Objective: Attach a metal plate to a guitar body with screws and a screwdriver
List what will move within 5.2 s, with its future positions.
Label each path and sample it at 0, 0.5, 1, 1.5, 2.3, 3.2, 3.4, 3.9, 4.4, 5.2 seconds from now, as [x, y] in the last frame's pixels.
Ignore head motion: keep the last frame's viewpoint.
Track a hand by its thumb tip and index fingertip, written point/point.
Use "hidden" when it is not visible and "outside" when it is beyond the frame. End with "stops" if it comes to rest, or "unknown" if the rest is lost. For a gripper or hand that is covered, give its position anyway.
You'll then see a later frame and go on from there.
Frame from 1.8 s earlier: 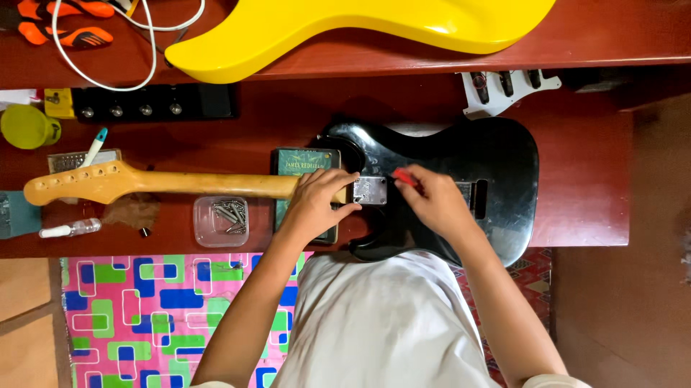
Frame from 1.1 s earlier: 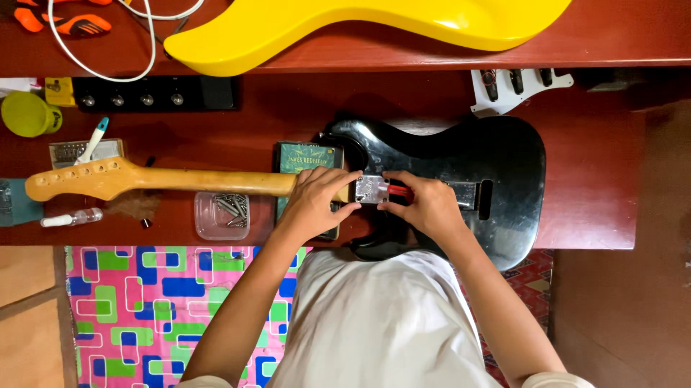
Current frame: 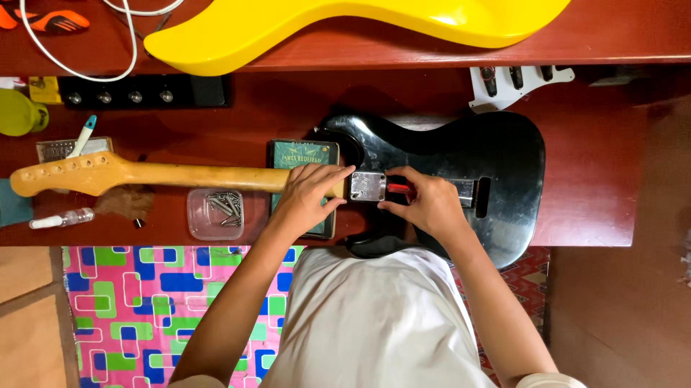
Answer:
red-handled screwdriver: [401, 189] [422, 185] [323, 229] [281, 206] [206, 212] [383, 215] [411, 178] [394, 179] [397, 185] [442, 169]
long silver screw: hidden hidden hidden hidden [188, 224] [363, 205] [368, 201] [379, 190] [376, 187] [372, 182]
left hand: [343, 202]/[352, 169] [341, 208]/[348, 166] [266, 245]/[265, 244] [183, 247]/[193, 235] [186, 231]/[185, 218] [342, 218]/[342, 205] [371, 196]/[365, 173] [380, 192]/[376, 169] [380, 182]/[388, 173] [386, 177]/[387, 175]
right hand: [385, 207]/[387, 175] [402, 211]/[407, 168] [314, 238]/[312, 230] [245, 215]/[248, 221] [194, 227]/[206, 212] [376, 216]/[376, 207] [404, 182]/[407, 173] [392, 185]/[392, 177] [387, 189]/[385, 180] [456, 160]/[442, 166]

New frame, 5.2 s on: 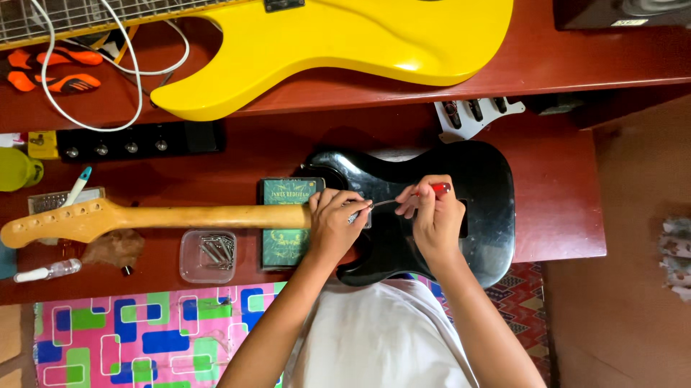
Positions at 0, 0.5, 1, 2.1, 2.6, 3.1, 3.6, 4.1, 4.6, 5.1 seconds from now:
left hand: [368, 208]/[369, 206] [368, 208]/[369, 205] [367, 207]/[369, 205] [418, 193]/[423, 184] [417, 201]/[423, 185] [424, 195]/[437, 175] [430, 192]/[437, 174] [430, 192]/[423, 179] [428, 194]/[428, 179] [434, 194]/[433, 177]
right hand: [427, 184]/[416, 191] [423, 188]/[413, 194] [405, 193]/[400, 193] [403, 204]/[391, 201] [395, 199]/[400, 198] [401, 197]/[402, 188] [407, 193]/[408, 186] [411, 189]/[414, 186] [410, 187]/[414, 192] [414, 194]/[421, 202]

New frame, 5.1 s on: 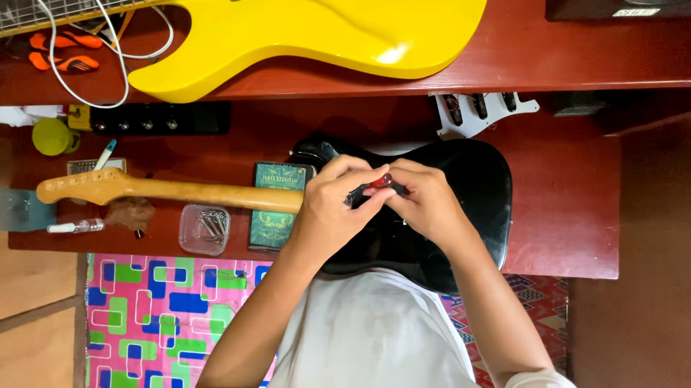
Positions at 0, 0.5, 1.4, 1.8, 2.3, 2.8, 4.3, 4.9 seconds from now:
red-handled screwdriver: [381, 182] [386, 190] [365, 194] [367, 191] [364, 188] [361, 185] [373, 182] [364, 183]
left hand: [388, 188]/[387, 170] [391, 194]/[387, 183] [374, 200]/[370, 195] [375, 197]/[371, 191] [368, 190]/[372, 189] [368, 190]/[375, 182] [375, 197]/[380, 187] [363, 189]/[374, 184]
right hand: [370, 186]/[378, 195] [374, 188]/[375, 197] [404, 199]/[400, 192] [366, 183]/[410, 191] [371, 185]/[398, 177] [388, 180]/[391, 175] [376, 182]/[416, 184] [375, 182]/[399, 178]

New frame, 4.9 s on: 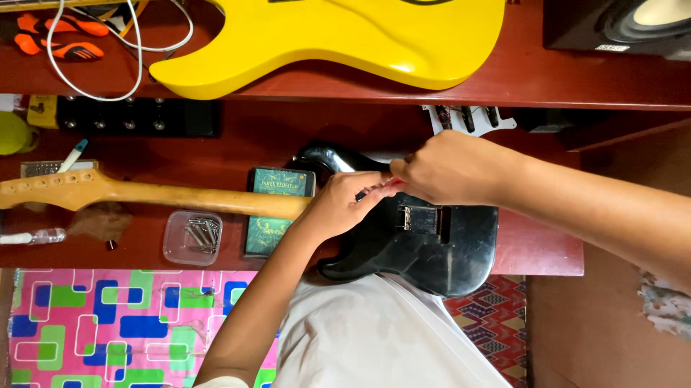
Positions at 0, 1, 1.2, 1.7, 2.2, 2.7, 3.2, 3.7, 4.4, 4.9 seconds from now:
red-handled screwdriver: [389, 183] [381, 178] [388, 174] [383, 176] [385, 178] [383, 175] [380, 179] [376, 179] [389, 177] [366, 180]
left hand: [388, 189]/[398, 184] [386, 186]/[391, 187] [383, 186]/[387, 185] [389, 190]/[390, 182] [380, 185]/[389, 186] [381, 185]/[384, 176] [385, 189]/[388, 180] [382, 186]/[390, 182] [383, 188]/[389, 177] [376, 188]/[380, 182]
right hand: [400, 182]/[422, 179] [378, 164]/[424, 191] [390, 180]/[405, 168] [384, 162]/[421, 181] [389, 180]/[402, 169] [381, 177]/[394, 158] [376, 171]/[425, 190] [393, 176]/[401, 172] [397, 181]/[409, 170] [369, 166]/[407, 193]

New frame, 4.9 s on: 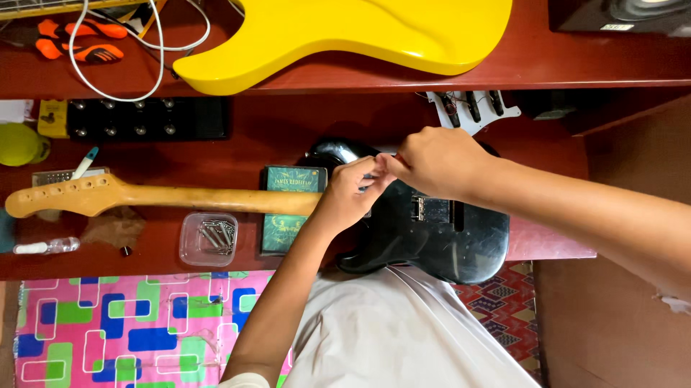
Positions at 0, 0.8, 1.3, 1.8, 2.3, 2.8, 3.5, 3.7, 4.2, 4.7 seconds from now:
red-handled screwdriver: [382, 170] [394, 181] [382, 183] [379, 179] [383, 177] [386, 173] [394, 171] [406, 175] [400, 170] [402, 169]
left hand: [393, 177]/[396, 171] [399, 186]/[402, 179] [395, 196]/[401, 177] [381, 184]/[387, 181] [384, 183]/[397, 177] [388, 180]/[387, 173] [387, 179]/[395, 172] [390, 181]/[406, 174] [391, 180]/[401, 171] [397, 178]/[399, 170]
right hand: [385, 156]/[424, 180] [394, 172]/[423, 174] [393, 173]/[431, 187] [391, 179]/[407, 176] [400, 182]/[398, 176] [377, 181]/[384, 158] [392, 183]/[390, 160] [393, 185]/[398, 171] [398, 176]/[398, 160] [399, 176]/[399, 159]

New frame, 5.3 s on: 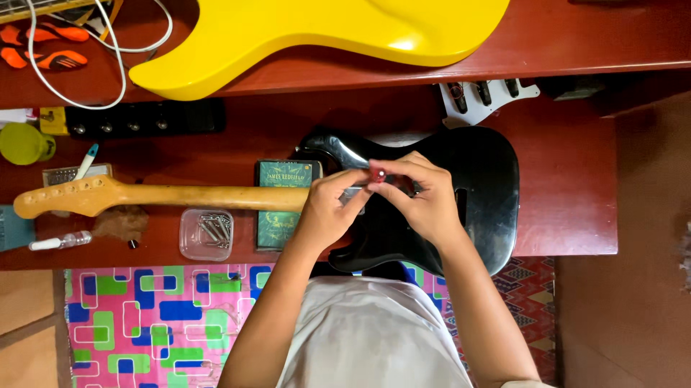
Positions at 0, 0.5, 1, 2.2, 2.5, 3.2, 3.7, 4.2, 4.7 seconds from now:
red-handled screwdriver: [376, 176] [382, 184] [367, 191] [380, 178] [377, 186] [380, 184] [372, 178] [370, 189] [375, 175]
left hand: [374, 184]/[382, 181] [377, 191]/[380, 189] [369, 200]/[373, 194] [375, 187]/[378, 175] [376, 192]/[388, 182] [373, 190]/[388, 179] [373, 188]/[372, 181] [368, 195]/[379, 184] [374, 190]/[379, 160]
right hand: [372, 185]/[371, 163] [371, 189]/[370, 173] [368, 200]/[364, 181] [376, 190]/[371, 172] [369, 190]/[382, 178] [371, 186]/[372, 173] [368, 194]/[367, 163] [358, 187]/[375, 186] [367, 180]/[382, 177]

